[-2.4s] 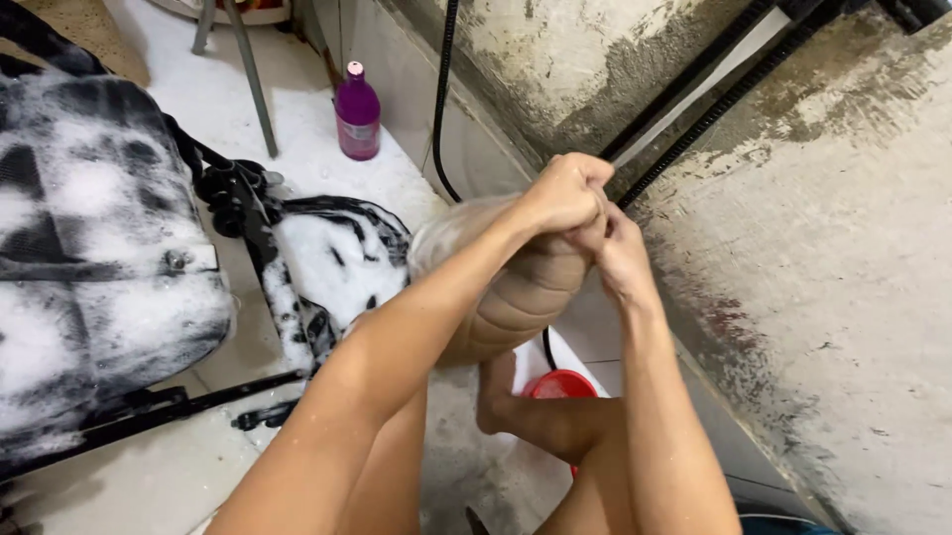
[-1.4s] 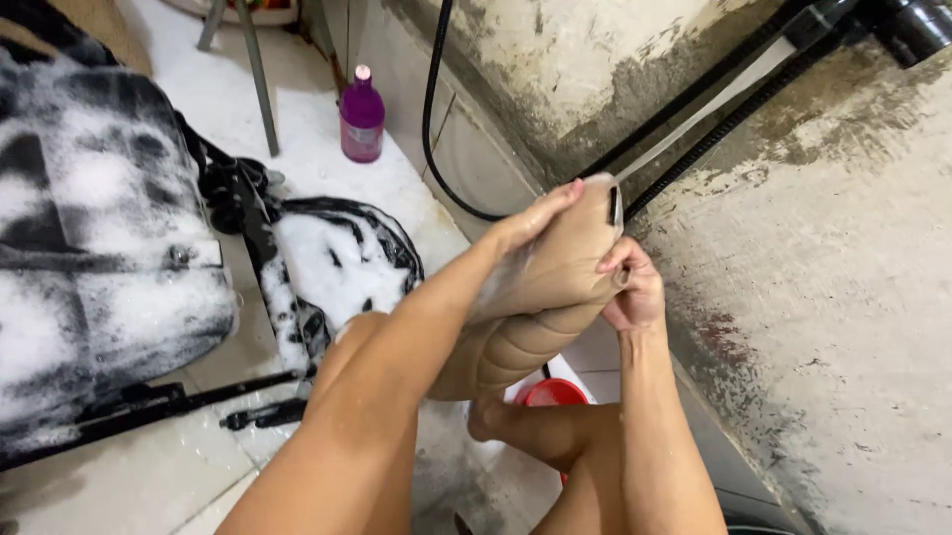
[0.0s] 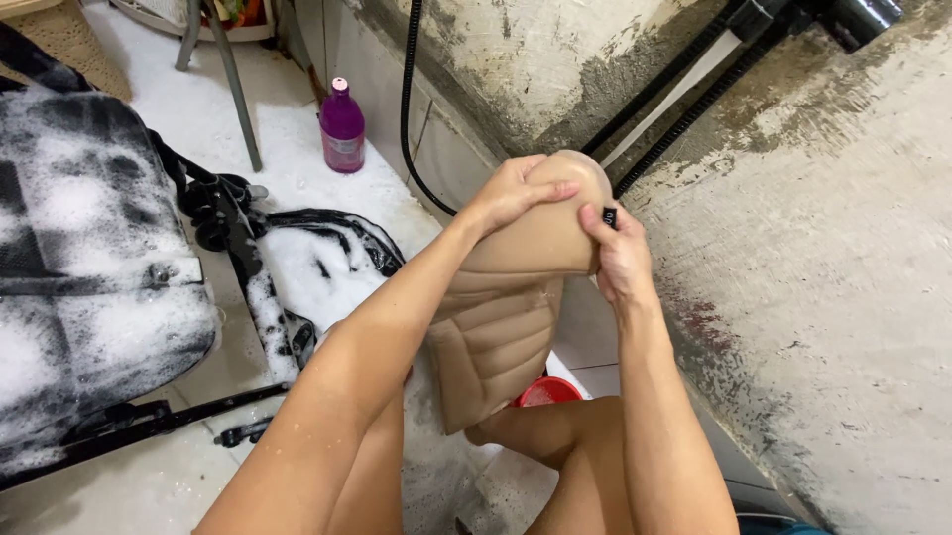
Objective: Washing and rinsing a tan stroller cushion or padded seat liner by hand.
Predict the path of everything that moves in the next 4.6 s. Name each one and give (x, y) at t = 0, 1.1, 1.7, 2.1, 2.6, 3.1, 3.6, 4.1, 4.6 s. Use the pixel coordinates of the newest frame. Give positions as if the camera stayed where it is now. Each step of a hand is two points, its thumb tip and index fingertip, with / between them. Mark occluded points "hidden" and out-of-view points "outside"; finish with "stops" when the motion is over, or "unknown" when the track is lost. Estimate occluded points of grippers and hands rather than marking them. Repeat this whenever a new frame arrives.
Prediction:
tan padded stroller seat liner: (518, 290) (589, 280) (610, 226) (584, 234) (565, 248) (687, 235) (507, 269) (510, 280) (512, 258)
left hand: (572, 187)/(572, 174) (553, 185)/(540, 196) (541, 117)/(544, 109) (536, 123)/(528, 90) (531, 147)/(537, 114) (520, 313)/(527, 239) (526, 219)/(522, 220) (526, 186)/(511, 204) (415, 207)/(443, 156)
right hand: (583, 209)/(574, 200) (779, 271)/(767, 240) (801, 215)/(821, 203) (702, 218)/(712, 148) (582, 185)/(616, 117) (816, 171)/(840, 122) (567, 314)/(590, 287) (573, 287)/(577, 208) (568, 232)/(566, 216)

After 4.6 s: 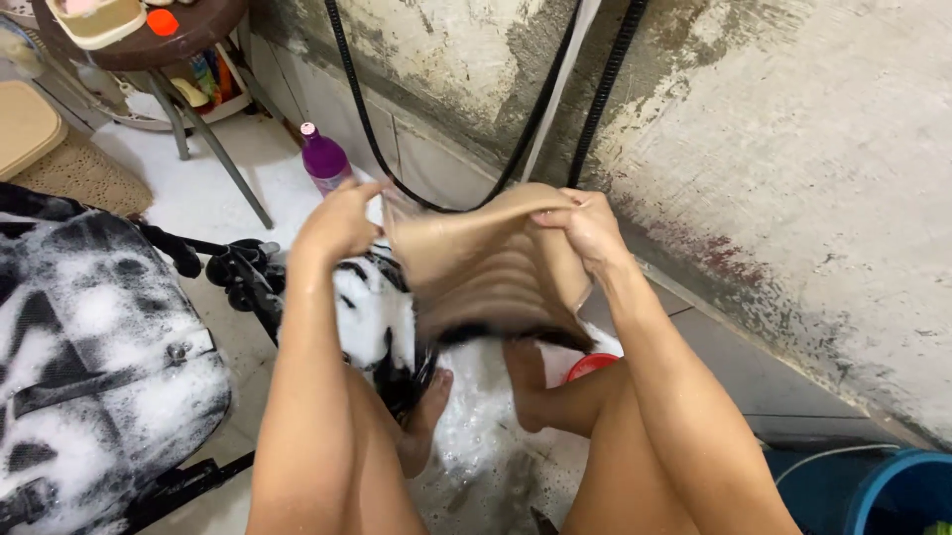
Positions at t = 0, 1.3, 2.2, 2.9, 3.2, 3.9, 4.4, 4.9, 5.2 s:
tan padded stroller seat liner: (488, 260) (480, 225) (494, 208) (522, 193) (517, 174) (499, 161) (507, 129) (516, 148) (522, 191)
left hand: (378, 237)/(392, 179) (529, 211)/(485, 99) (512, 164)/(506, 146) (559, 182)/(481, 91) (523, 200)/(514, 150) (475, 177)/(483, 163) (499, 158)/(503, 142) (538, 175)/(445, 91) (554, 147)/(480, 60)
right hand: (537, 218)/(533, 202) (512, 150)/(519, 119) (500, 183)/(530, 91) (529, 173)/(525, 156) (518, 165)/(515, 173) (477, 185)/(491, 120) (511, 136)/(505, 133) (529, 152)/(520, 144) (533, 189)/(526, 186)

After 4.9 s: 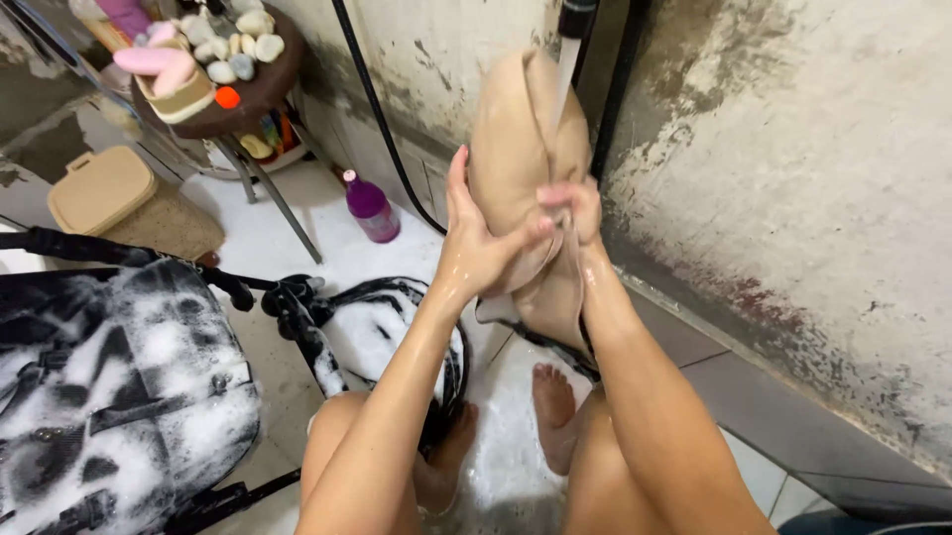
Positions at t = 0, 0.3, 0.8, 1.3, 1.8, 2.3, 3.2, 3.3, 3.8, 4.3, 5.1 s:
tan padded stroller seat liner: (533, 193) (546, 231) (564, 242) (562, 254) (532, 261) (504, 267) (525, 237) (528, 240) (519, 232) (518, 242) (487, 247)
left hand: (547, 224)/(456, 150) (567, 192)/(491, 117) (651, 123)/(604, 130) (568, 175)/(581, 150) (535, 172)/(504, 138) (551, 194)/(530, 128) (549, 164)/(531, 166) (554, 162)/(536, 159) (561, 164)/(526, 128) (545, 133)/(542, 167) (449, 112)/(458, 131)
right hand: (551, 193)/(542, 185) (563, 225)/(554, 224) (576, 241)/(555, 208) (570, 251)/(563, 209) (578, 249)/(589, 168) (516, 242)/(512, 191) (565, 171)/(542, 181) (568, 166)/(545, 173) (565, 171)/(540, 167) (553, 160)/(544, 185) (553, 162)/(533, 153)

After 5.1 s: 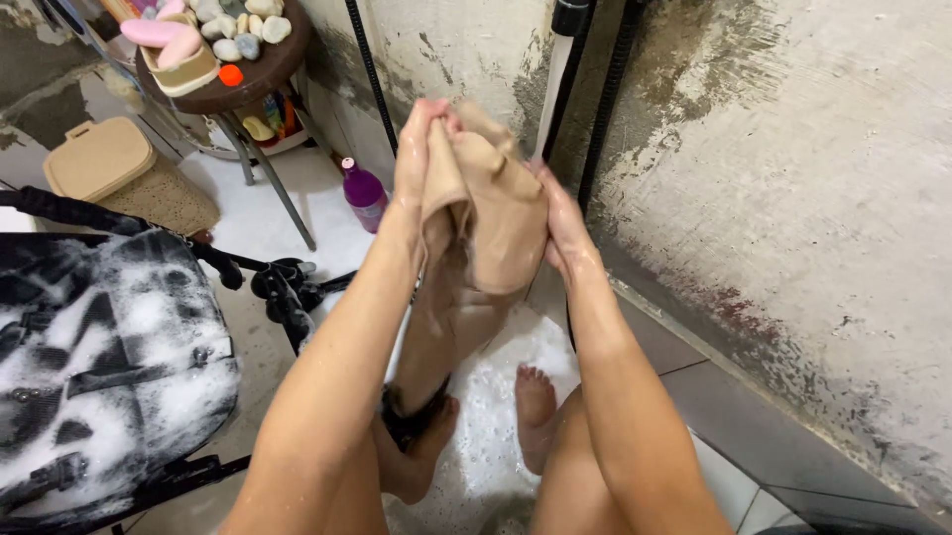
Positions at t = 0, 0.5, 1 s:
tan padded stroller seat liner: (473, 238) (516, 238) (518, 236)
left hand: (445, 101)/(452, 120) (557, 204)/(525, 114) (528, 148)/(523, 159)
right hand: (543, 158)/(526, 150) (548, 168)/(558, 120) (546, 156)/(538, 171)

